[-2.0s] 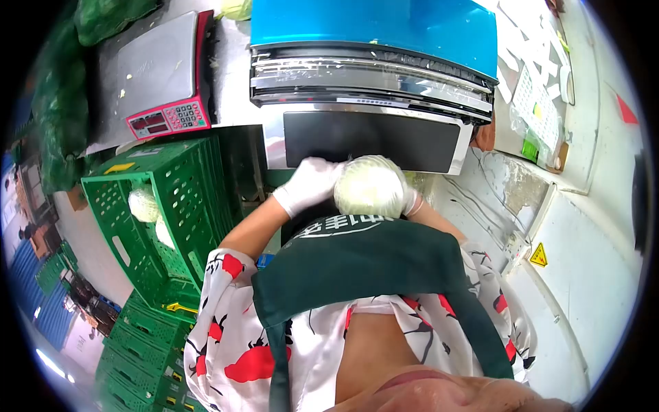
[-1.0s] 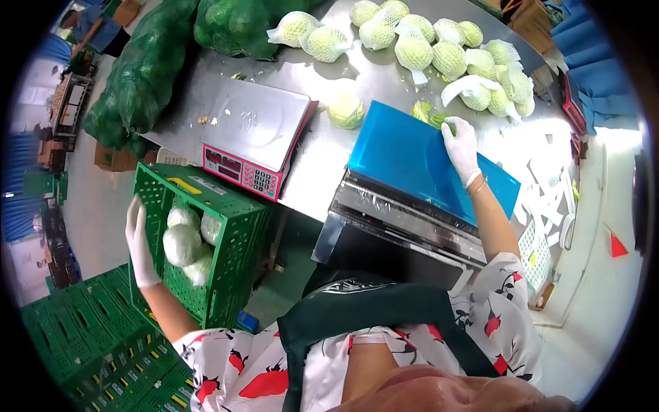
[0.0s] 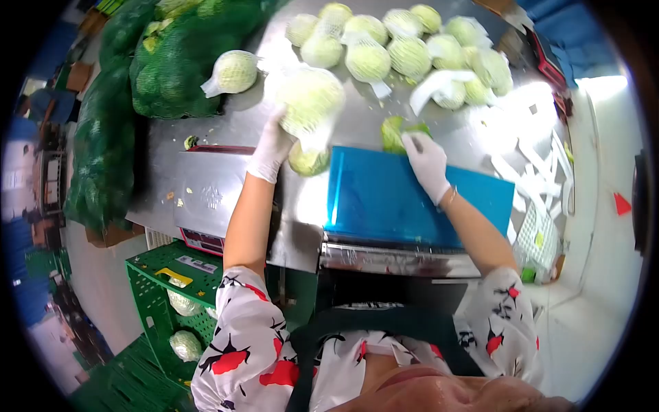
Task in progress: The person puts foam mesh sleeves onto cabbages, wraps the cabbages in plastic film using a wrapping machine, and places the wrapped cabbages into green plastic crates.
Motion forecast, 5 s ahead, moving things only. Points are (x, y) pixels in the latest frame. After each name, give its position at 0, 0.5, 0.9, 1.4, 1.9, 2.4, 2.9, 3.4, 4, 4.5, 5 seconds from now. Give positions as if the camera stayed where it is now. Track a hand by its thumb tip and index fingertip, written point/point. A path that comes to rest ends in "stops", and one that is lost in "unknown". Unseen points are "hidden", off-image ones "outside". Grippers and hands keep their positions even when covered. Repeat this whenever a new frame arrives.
netted cabbage: (310, 101) (451, 222) (455, 231) (455, 231) (446, 223) (403, 317) (394, 312) (375, 314) (354, 336) (203, 344) (203, 344)
left hand: (286, 104)/(302, 95) (447, 227)/(418, 177) (361, 262)/(342, 240) (390, 367)/(394, 317) (442, 241)/(433, 193) (397, 309)/(398, 312) (355, 326)/(360, 312) (363, 326)/(361, 322) (341, 331)/(368, 324) (163, 334)/(167, 320) (233, 81)/(237, 94)
right hand: (409, 139)/(409, 138) (474, 211)/(473, 193) (471, 262)/(486, 256) (512, 342)/(517, 327) (454, 244)/(458, 195) (422, 317)/(405, 315) (433, 329)/(431, 325) (385, 316)/(378, 311) (397, 298)/(395, 286) (417, 165)/(417, 155) (388, 144)/(390, 148)

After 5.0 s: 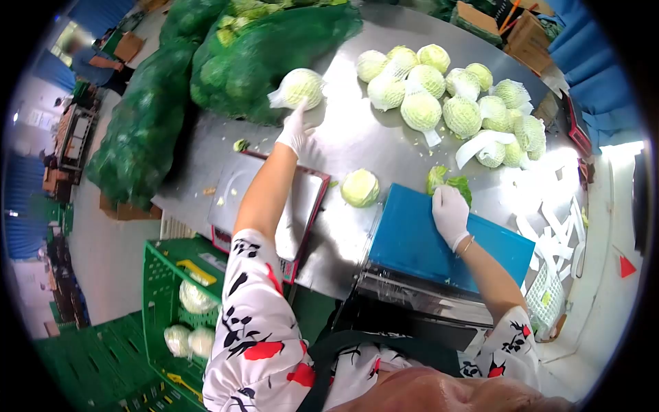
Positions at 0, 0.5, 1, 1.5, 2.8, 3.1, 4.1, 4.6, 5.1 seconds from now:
netted cabbage: (301, 89) (303, 87) (327, 75) (454, 224) (504, 327) (483, 270) (420, 355) (395, 353) (398, 384)
left hand: (305, 98)/(301, 112) (297, 87)/(303, 91) (328, 102)/(336, 90) (422, 238)/(429, 204) (424, 381)/(437, 338) (448, 290)/(478, 233) (385, 362)/(392, 340) (372, 353)/(371, 354) (416, 349)/(417, 334)
right hand: (438, 192)/(438, 195) (437, 190)/(436, 193) (439, 190)/(440, 190) (490, 226)/(493, 177) (517, 374)/(523, 356) (478, 294)/(507, 241) (438, 370)/(435, 360) (421, 361)/(416, 365) (404, 375)/(391, 366)

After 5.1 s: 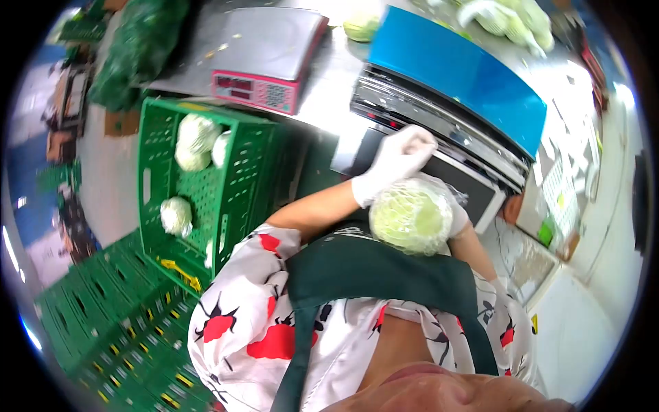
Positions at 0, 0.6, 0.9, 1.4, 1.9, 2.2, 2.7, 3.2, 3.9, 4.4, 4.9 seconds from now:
netted cabbage: (411, 215) (198, 195) (196, 218) stops
netted cabbage: outside outside outside outside outside (500, 65) (495, 57) (495, 57) (468, 170) (426, 187) (406, 203)
left hand: (430, 156)/(430, 139) (167, 193)/(184, 171) (171, 93)/(171, 80) outside outside (476, 70)/(461, 50) (395, 98)/(383, 63) (414, 58)/outside (458, 165)/(444, 148) (393, 189)/(395, 180) (374, 193)/(371, 197)
right hand: (418, 194)/(401, 183) (470, 113)/(469, 102) (488, 64)/(491, 57) (481, 45)/(484, 41) (505, 42)/(508, 36) (494, 73)/(499, 59) (498, 150)/(511, 149) (547, 137)/(549, 98) (491, 176)/(474, 167) (452, 210)/(442, 201) (437, 223)/(434, 228)

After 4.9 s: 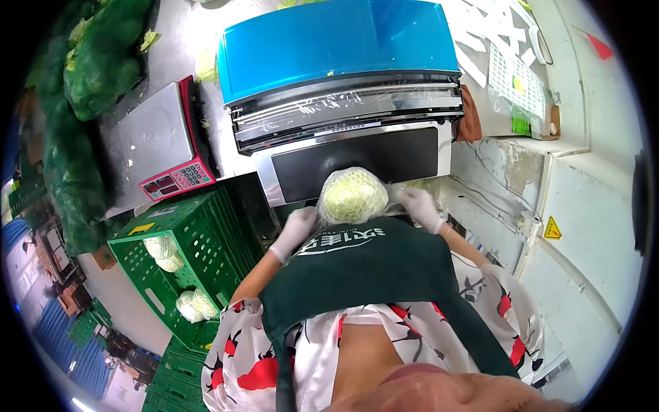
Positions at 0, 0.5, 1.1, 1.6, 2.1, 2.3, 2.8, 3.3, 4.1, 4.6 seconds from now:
netted cabbage: (353, 196) (342, 224) (182, 296) hidden hidden hidden hidden (196, 277) stops
small pale cabbage: outside outside outside outside outside outside (144, 131) (126, 147) (135, 131) (136, 141)
white foam mesh sleeve: outside outside outside outside outside outside (140, 122) (121, 143) (129, 128) (130, 129)
left hand: (317, 206)/(319, 209) (321, 161)/(307, 127) (165, 310)/(167, 288) (131, 127)/(115, 120) outside outside (142, 123)/(136, 135) (157, 147)/(130, 177) (136, 122)/(121, 148) (121, 167)/(132, 137)
right hand: (395, 193)/(397, 198) (328, 186)/(322, 187) (274, 55)/(277, 15) outside outside outside outside/(343, 1) outside (211, 22)/(211, 4) (198, 76)/(189, 53)

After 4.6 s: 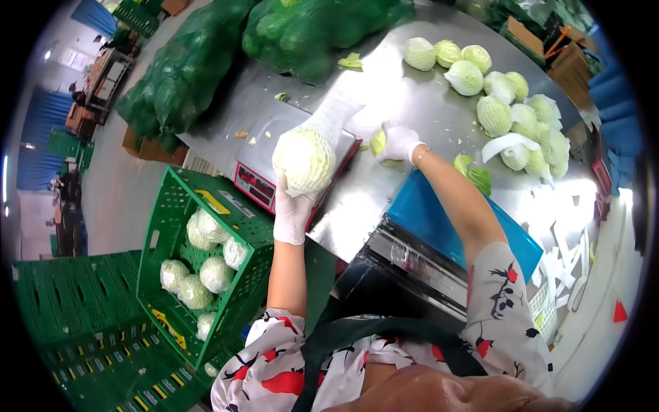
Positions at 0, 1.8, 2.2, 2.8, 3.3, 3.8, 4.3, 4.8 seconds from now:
small pale cabbage: (304, 160) (464, 228) (465, 232) (465, 232) (465, 232) (466, 235) (468, 236) (472, 251)
small green cabbage: (385, 145) (493, 258) (493, 258) (493, 258) (493, 258) (495, 259) (490, 264) (495, 273)
white foam mesh sleeve: (312, 147) (528, 288) (488, 354) (430, 361) (472, 255) (485, 241) (482, 242) (483, 258)
left hand: (276, 168)/(298, 147) (466, 243)/(463, 199) (492, 303)/(503, 260) (412, 338)/(420, 334) (442, 215)/(434, 197) (473, 203)/(484, 210) (470, 256)/(462, 207) (442, 251)/(429, 208)
right hand: (380, 160)/(386, 129) (536, 260)/(534, 247) (492, 288)/(497, 273) (482, 343)/(471, 334) (520, 273)/(515, 276) (521, 235)/(510, 238) (498, 260)/(514, 244) (520, 283)/(528, 278)

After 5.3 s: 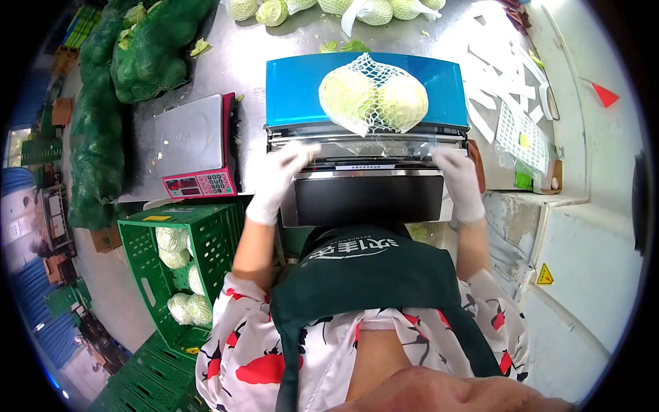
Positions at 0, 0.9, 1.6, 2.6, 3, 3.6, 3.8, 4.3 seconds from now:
small pale cabbage: (347, 95) (342, 108) (345, 208) (352, 236) (189, 239) (171, 289) stops
small green cabbage: (402, 102) (399, 108) (392, 206) (391, 213) (225, 244) (182, 290) stops
white foam mesh sleeve: (373, 96) (370, 106) (368, 207) (364, 228) (204, 240) (177, 288) stops
green plastic crate: (180, 273) (180, 273) (180, 273) (180, 273) (180, 273) (180, 273) (180, 273) (193, 311)
left hand: (311, 158)/(318, 147) (333, 105)/(335, 98) (324, 225)/(317, 202) (288, 248)/(313, 230) (194, 332)/(193, 304) (211, 388)/(207, 379) (211, 373)/(208, 372) (200, 366)/(208, 369)
right hand: (435, 158)/(430, 155) (411, 107)/(405, 94) (410, 223)/(408, 215) (399, 185)/(367, 195) (191, 262)/(197, 281) (161, 316)/(174, 311) (137, 267)/(127, 253) (143, 217)/(146, 215)

